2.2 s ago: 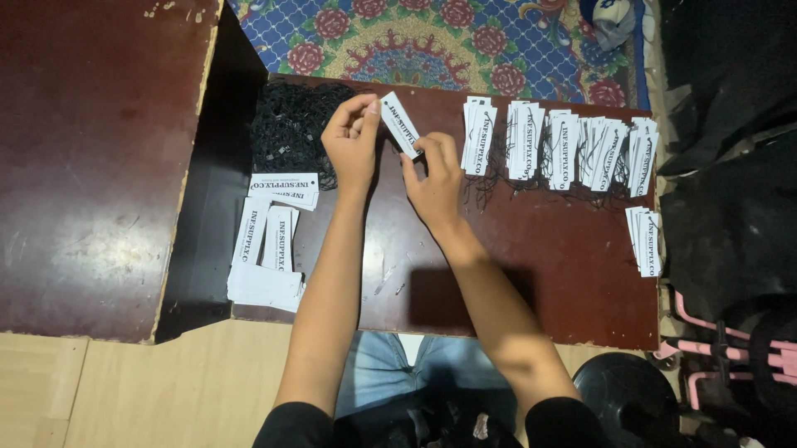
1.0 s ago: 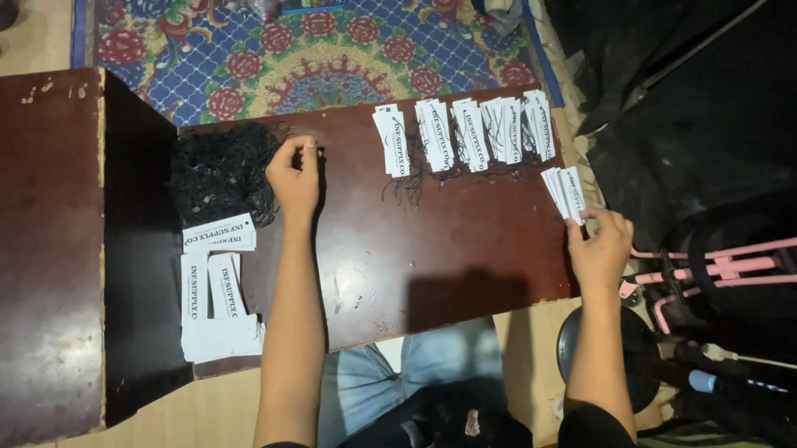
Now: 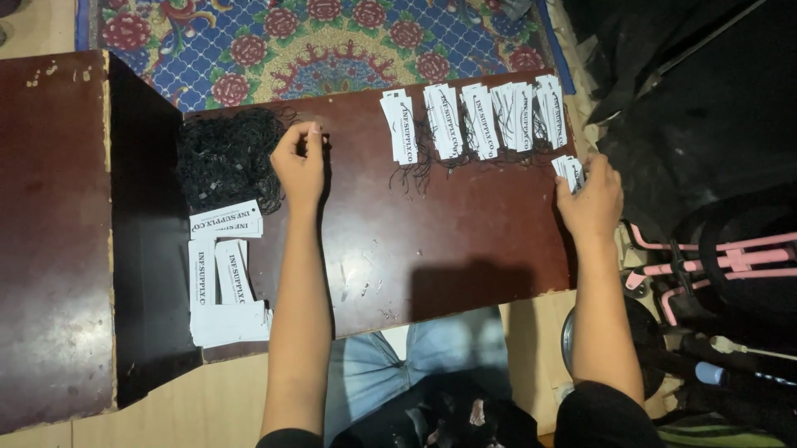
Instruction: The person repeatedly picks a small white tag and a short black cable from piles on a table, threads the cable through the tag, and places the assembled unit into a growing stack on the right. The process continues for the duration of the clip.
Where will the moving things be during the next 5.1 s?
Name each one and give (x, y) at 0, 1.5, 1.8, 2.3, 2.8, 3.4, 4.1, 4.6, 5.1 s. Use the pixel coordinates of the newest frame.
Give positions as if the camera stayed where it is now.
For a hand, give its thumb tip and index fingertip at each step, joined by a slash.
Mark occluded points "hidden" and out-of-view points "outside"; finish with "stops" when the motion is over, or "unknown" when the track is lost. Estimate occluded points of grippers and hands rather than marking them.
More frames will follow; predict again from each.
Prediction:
white printed tag with black string: (573, 173) (571, 189) stops
white printed tag: (225, 218) (225, 218) (225, 218) (225, 218) (225, 218) (225, 218) (225, 218) (223, 224) (243, 193)
short black string: hidden (327, 139) (336, 148) (342, 138) (340, 141) (338, 138) (342, 152) (345, 162) (345, 161)
left hand: (316, 126)/(323, 127) (289, 123)/(290, 118) (269, 126)/(272, 123) (341, 145)/(344, 128) (341, 148)/(344, 135) (329, 143)/(339, 133) (335, 144)/(336, 135) (336, 138)/(340, 145) (337, 143)/(340, 143)
right hand: (563, 182)/(587, 163) (364, 143)/(354, 137) (371, 144)/(361, 139) (345, 129)/(345, 123) (346, 130)/(338, 127) (348, 131)/(342, 123) (319, 139)/(320, 131) (252, 220)/(249, 202) (253, 180)/(239, 172)

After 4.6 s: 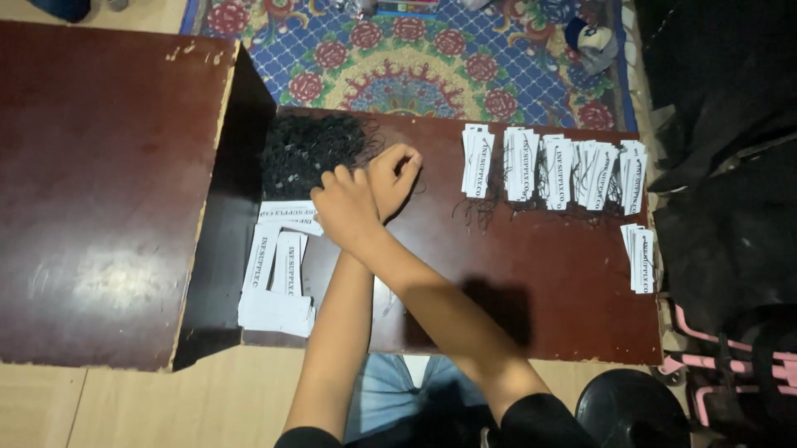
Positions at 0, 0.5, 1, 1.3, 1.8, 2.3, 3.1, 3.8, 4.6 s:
white printed tag: (291, 214) (326, 192) (425, 190) (424, 185) (428, 182) (428, 178) (407, 148) (416, 161) (429, 158)
left hand: (418, 157)/(419, 164) (415, 162)/(419, 163) (416, 157)/(419, 153) (417, 157)/(420, 151) (420, 159)/(424, 152) (419, 157)/(426, 154) (383, 137)/(385, 134) (404, 142)/(403, 139) (388, 137)/(406, 143)
right hand: (318, 217)/(320, 199) (338, 182)/(330, 172) (424, 163)/(435, 150) (421, 159)/(430, 149) (424, 158)/(422, 146) (427, 156)/(428, 155) (423, 168)/(420, 168) (410, 172)/(420, 165) (422, 170)/(433, 165)

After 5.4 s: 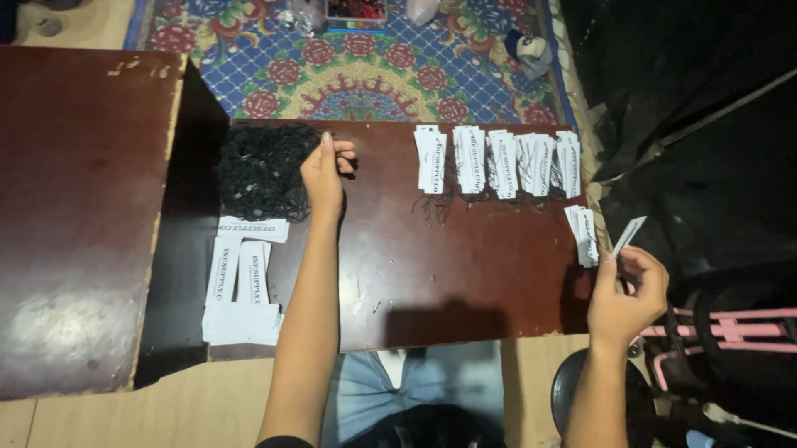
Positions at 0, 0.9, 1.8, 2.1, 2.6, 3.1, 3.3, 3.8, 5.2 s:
white printed tag: (628, 236) (590, 229) (586, 213) (587, 234) stops
short black string: hidden hidden hidden hidden hidden (317, 159) (324, 161) (342, 175) (355, 196)
left hand: (325, 135)/(350, 145) (326, 134)/(351, 144) (322, 132)/(347, 140) (276, 138)/(309, 145) (248, 148)/(294, 158) (257, 143)/(297, 156) (276, 136)/(308, 157) (330, 142)/(339, 147) (334, 140)/(337, 141)
right hand: (614, 256)/(624, 253) (581, 243)/(599, 239) (575, 212)/(606, 191) (474, 201)/(481, 190) (325, 164)/(323, 155) (321, 158)/(323, 156) (333, 150)/(331, 151) (355, 192)/(347, 191) (269, 212)/(274, 212)

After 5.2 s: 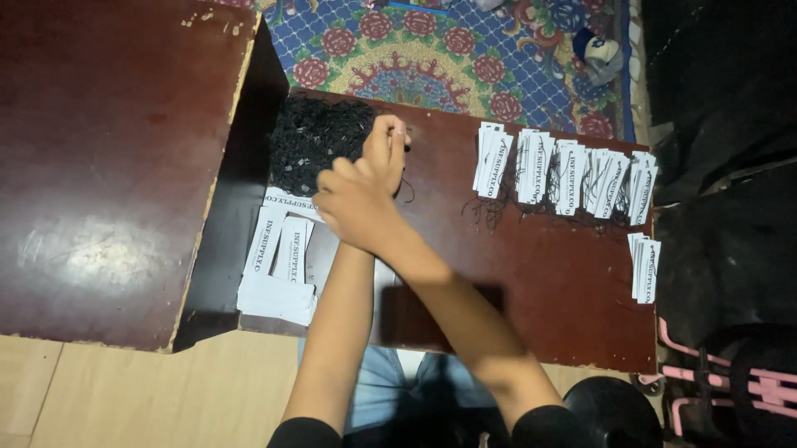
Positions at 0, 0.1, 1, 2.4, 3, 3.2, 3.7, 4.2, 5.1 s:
white printed tag: (294, 204) (294, 204) (292, 196) (427, 152) (432, 159) (434, 157) (435, 161) (437, 172) (428, 164)
left hand: (397, 127)/(400, 128) (397, 124)/(401, 134) (396, 128)/(402, 133) (418, 143)/(422, 157) (433, 155)/(433, 169) stops
right hand: (324, 194)/(329, 194) (322, 204)/(319, 204) (328, 200)/(327, 207) (424, 168)/(433, 149) (432, 163)/(442, 149) (435, 163)/(441, 149) (433, 165)/(441, 150) (431, 168)/(441, 151) (437, 164)/(437, 153)

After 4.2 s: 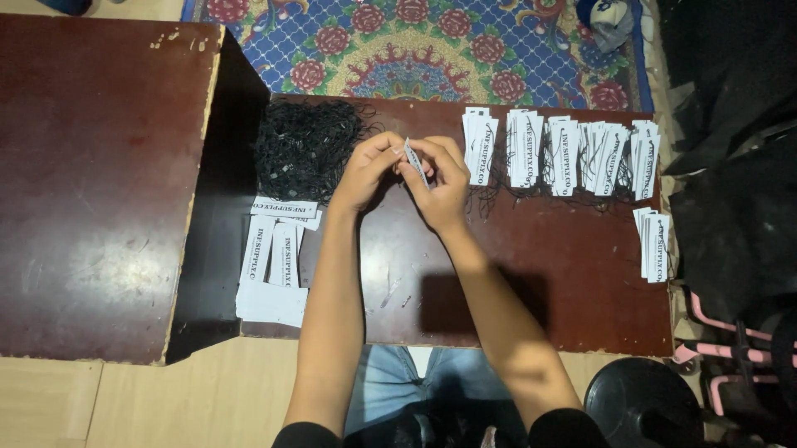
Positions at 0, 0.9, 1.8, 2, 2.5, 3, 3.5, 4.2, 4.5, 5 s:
white printed tag: (416, 163) (404, 154) (412, 162) (418, 148) (397, 160) (383, 144) (388, 140) (543, 193) (669, 247) (662, 239)
left hand: (404, 146)/(407, 159) (403, 147)/(404, 160) (410, 143)/(409, 162) (423, 148)/(418, 161) (397, 126)/(399, 133) (364, 115)/(367, 117) (374, 116)/(373, 116) (391, 120)/(396, 129) (395, 126)/(401, 140) (396, 125)/(401, 141)
right hand: (402, 159)/(411, 141) (409, 155)/(408, 144) (418, 151)/(415, 149) (425, 149)/(419, 150) (417, 154)/(416, 165) (417, 166)/(413, 171) (393, 162)/(407, 164) (537, 219)/(552, 215) (657, 266)/(671, 266) (647, 255)/(676, 258)

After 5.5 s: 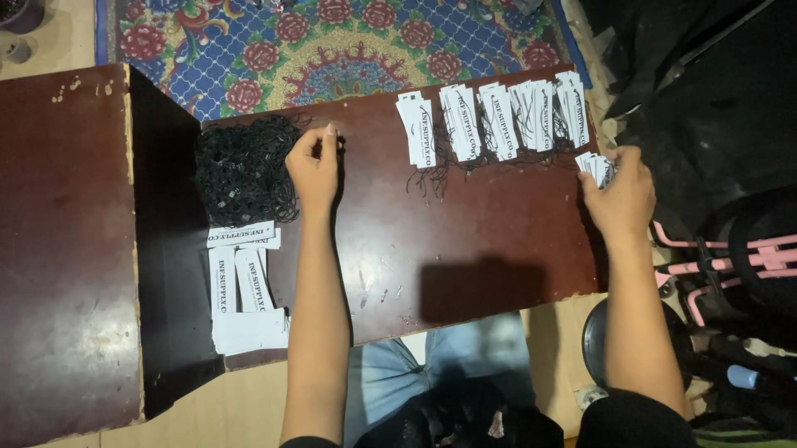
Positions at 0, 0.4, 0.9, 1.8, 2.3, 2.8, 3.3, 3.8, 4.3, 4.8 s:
white printed tag: (601, 171) (597, 168) (595, 188) stops
short black string: hidden hidden hidden (312, 150) (342, 141) (341, 146) (364, 135) (346, 135) (346, 138) (379, 172)
left hand: (329, 128)/(340, 142) (328, 127)/(339, 142) (251, 132)/(272, 131) (278, 126)/(302, 138) (281, 132)/(290, 137) (258, 134)/(267, 139) (275, 135)/(276, 132) (344, 146)/(344, 128) (351, 149)/(349, 133) (342, 150)/(332, 149)
right hand: (586, 175)/(615, 160) (584, 173)/(607, 148) (446, 181)/(451, 163) (322, 147)/(324, 153) (384, 133)/(376, 130) (406, 128)/(395, 130) (383, 121)/(378, 123) (349, 131)/(344, 127) (346, 133)/(339, 129) (300, 170)/(300, 169)

